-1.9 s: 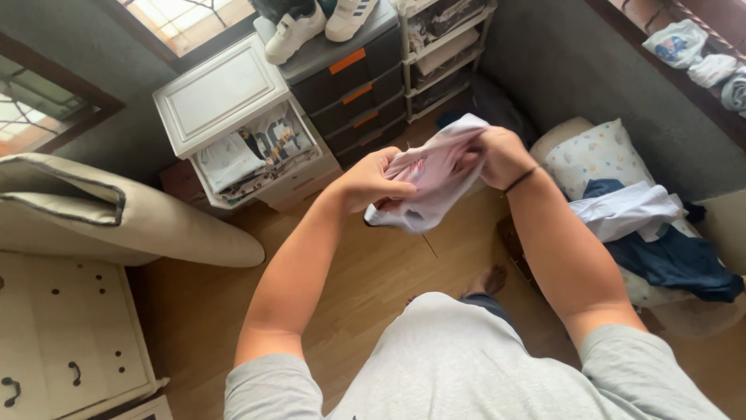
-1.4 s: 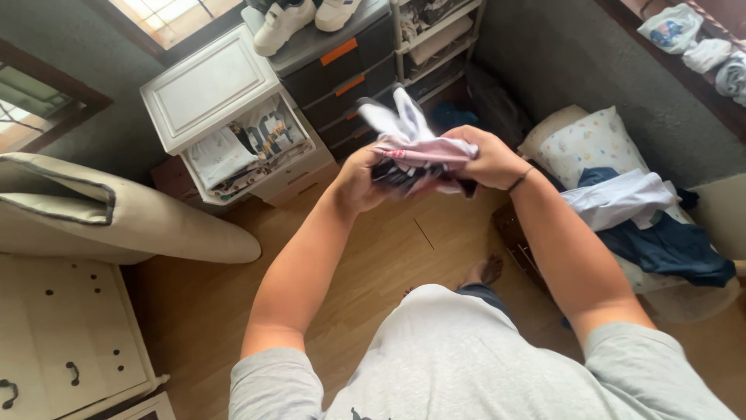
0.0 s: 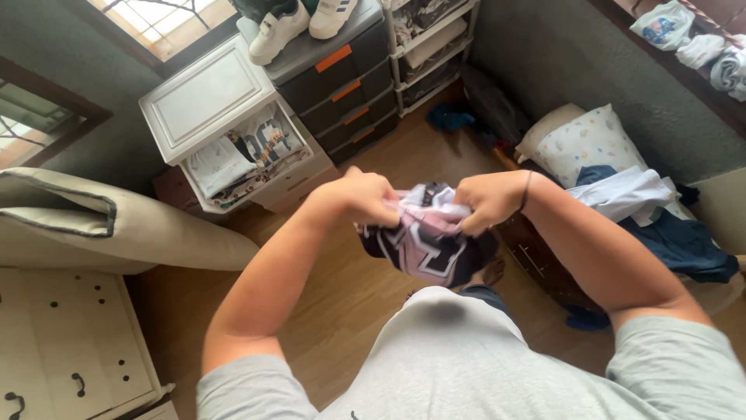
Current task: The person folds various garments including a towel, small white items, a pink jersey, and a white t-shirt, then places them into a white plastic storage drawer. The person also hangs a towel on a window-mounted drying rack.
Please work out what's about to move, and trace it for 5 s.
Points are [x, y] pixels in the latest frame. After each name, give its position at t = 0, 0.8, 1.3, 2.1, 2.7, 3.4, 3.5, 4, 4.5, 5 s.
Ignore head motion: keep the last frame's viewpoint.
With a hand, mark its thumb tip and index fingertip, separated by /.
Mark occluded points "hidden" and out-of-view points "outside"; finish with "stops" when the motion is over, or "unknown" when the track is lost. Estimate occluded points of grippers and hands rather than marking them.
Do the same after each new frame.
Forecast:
pink and black jersey: [427, 233] [412, 174] [400, 188] [394, 179] [399, 158] [391, 197] [396, 196] [399, 178] [402, 190] [399, 182]
left hand: [392, 217]/[394, 214] [376, 172]/[375, 158] [372, 166]/[366, 163] [356, 171]/[348, 166] [365, 155]/[360, 154] [382, 183]/[385, 181] [380, 163]/[390, 169] [380, 170]/[391, 160] [381, 165]/[398, 170] [361, 167]/[377, 164]
right hand: [467, 227]/[466, 224] [442, 175]/[441, 164] [428, 163]/[428, 159] [440, 166]/[455, 162] [422, 154]/[435, 142] [396, 163]/[389, 159] [396, 184]/[391, 168] [407, 156]/[394, 162] [407, 176]/[397, 170] [423, 177]/[428, 162]

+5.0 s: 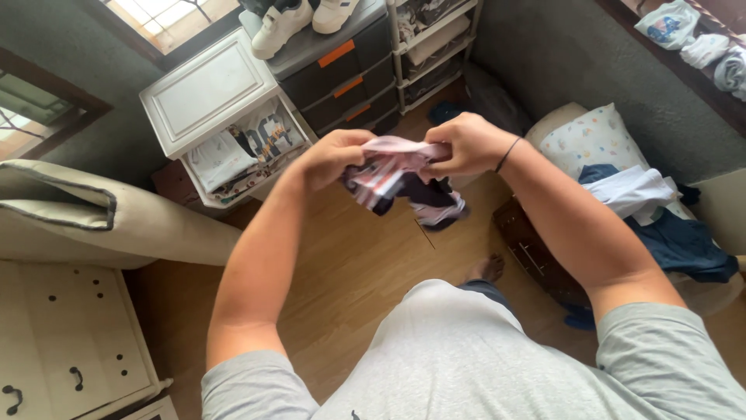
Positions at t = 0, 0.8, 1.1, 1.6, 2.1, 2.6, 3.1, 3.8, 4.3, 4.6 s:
pink and black jersey: [402, 177] [410, 193] [401, 184] [403, 189] [390, 166] [388, 159] [341, 170] [241, 108] [190, 35] [174, 15]
left hand: [364, 162]/[380, 159] [405, 149]/[417, 150] [406, 132]/[422, 132] [397, 142]/[409, 128] [351, 123]/[359, 133] [383, 153]/[379, 141] [324, 174]/[317, 142] [172, 126]/[170, 125] [94, 39]/[98, 43] [104, 32]/[98, 39]
right hand: [427, 172]/[432, 157] [434, 149]/[437, 143] [416, 177]/[411, 168] [394, 194]/[388, 191] [469, 126]/[477, 112] [404, 122]/[397, 113] [331, 98]/[326, 101] [250, 45]/[247, 41] outside outside

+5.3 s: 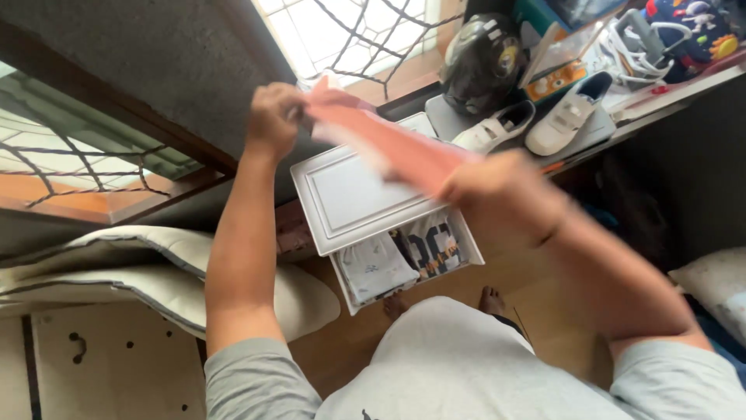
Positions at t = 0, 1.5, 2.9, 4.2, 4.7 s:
pink and black jersey: [385, 142] [370, 206] [375, 198] [367, 184] [363, 188]
left hand: [302, 108]/[305, 105] [322, 295]/[326, 296] [308, 151]/[298, 154] [334, 218]/[327, 200] [366, 223]/[365, 203]
right hand: [459, 198]/[452, 197] [440, 218]/[448, 216] [408, 155]/[410, 149] [416, 148]/[413, 137] [426, 149]/[423, 134]

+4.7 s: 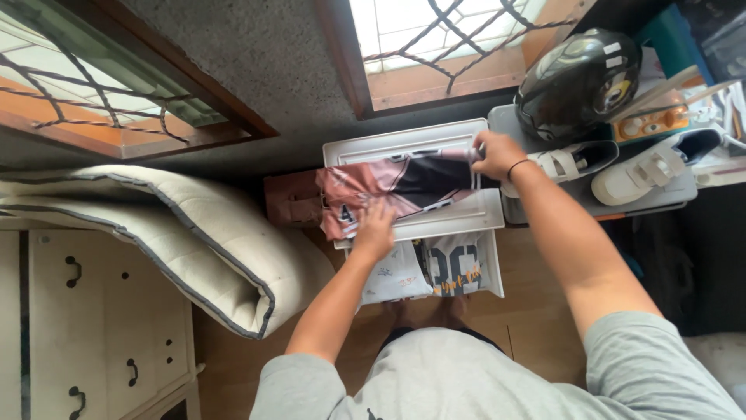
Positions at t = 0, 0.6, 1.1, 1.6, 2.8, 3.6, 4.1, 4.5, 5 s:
pink and black jersey: [396, 190] [391, 194] [391, 193] [367, 197] [378, 186] [401, 181] stops
white plastic drawer of printed clothes: [427, 270] [427, 270] [427, 270] [427, 270] [427, 270] [426, 272] [424, 267] [422, 261] [419, 246]
left hand: [391, 230]/[394, 208] [378, 183]/[373, 160] [369, 209]/[368, 194] [358, 181]/[364, 181] [360, 191]/[363, 177] [350, 262]/[338, 257] [355, 294]/[352, 297] [353, 277]/[350, 278] [351, 248]/[329, 240]
right hand: [477, 168]/[478, 150] [394, 162]/[392, 144] [421, 189]/[434, 173] [368, 211]/[361, 197] [394, 200]/[395, 184] [485, 240]/[492, 237] [495, 279]/[501, 275] [494, 255]/[502, 254] [484, 242]/[496, 238]

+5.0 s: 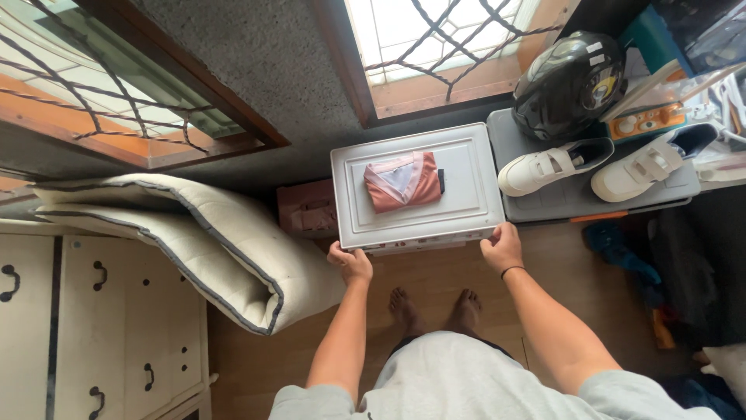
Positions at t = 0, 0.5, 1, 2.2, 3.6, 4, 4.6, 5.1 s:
pink and black jersey: [403, 181] [403, 181] [403, 181] [403, 181] [403, 181] [403, 181] [402, 210] [398, 206]
green-fronted plastic drawer: hidden hidden [416, 245] [421, 243] [428, 271] stops
left hand: [357, 246]/[335, 240] [373, 267]/[350, 242] [402, 293]/[401, 258] [404, 263]/[399, 241] [411, 311]/[411, 296] [383, 219]/[372, 206] [389, 205]/[370, 196] [384, 225]/[382, 219]
right hand: [485, 238]/[497, 234] [474, 250]/[479, 246] [444, 279]/[445, 251] [449, 260]/[450, 234] [456, 304]/[457, 290] [427, 215]/[432, 204] [417, 203]/[426, 188] [431, 218]/[424, 208]

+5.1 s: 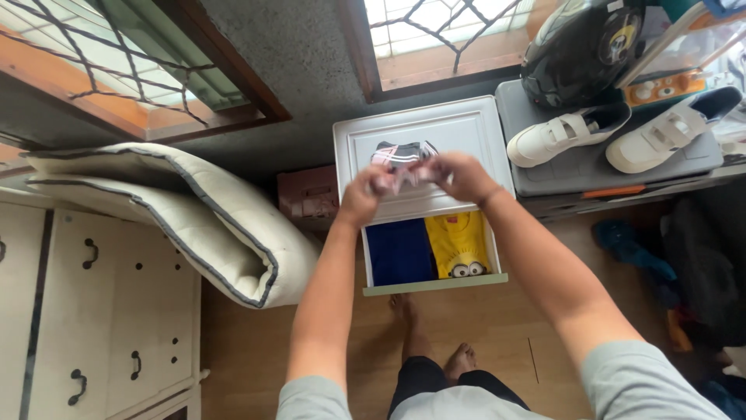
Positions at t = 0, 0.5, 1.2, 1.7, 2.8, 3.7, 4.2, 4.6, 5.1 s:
pink and black jersey: [402, 166] [403, 193] [403, 191] [405, 196] [414, 289] [397, 247] stops
left hand: [386, 187]/[385, 179] [383, 224]/[391, 212] [395, 219]/[391, 178] [384, 222]/[397, 191] [385, 264]/[387, 264] [393, 251]/[395, 235] [389, 244]/[388, 222] [393, 261]/[386, 221] [399, 296]/[410, 272]
right hand: [436, 180]/[429, 169] [431, 229]/[417, 203] [427, 215]/[419, 157] [429, 221]/[412, 205] [424, 261]/[423, 259] [411, 261]/[402, 243] [407, 266]/[400, 225] [411, 265]/[401, 234] [456, 288]/[439, 267]

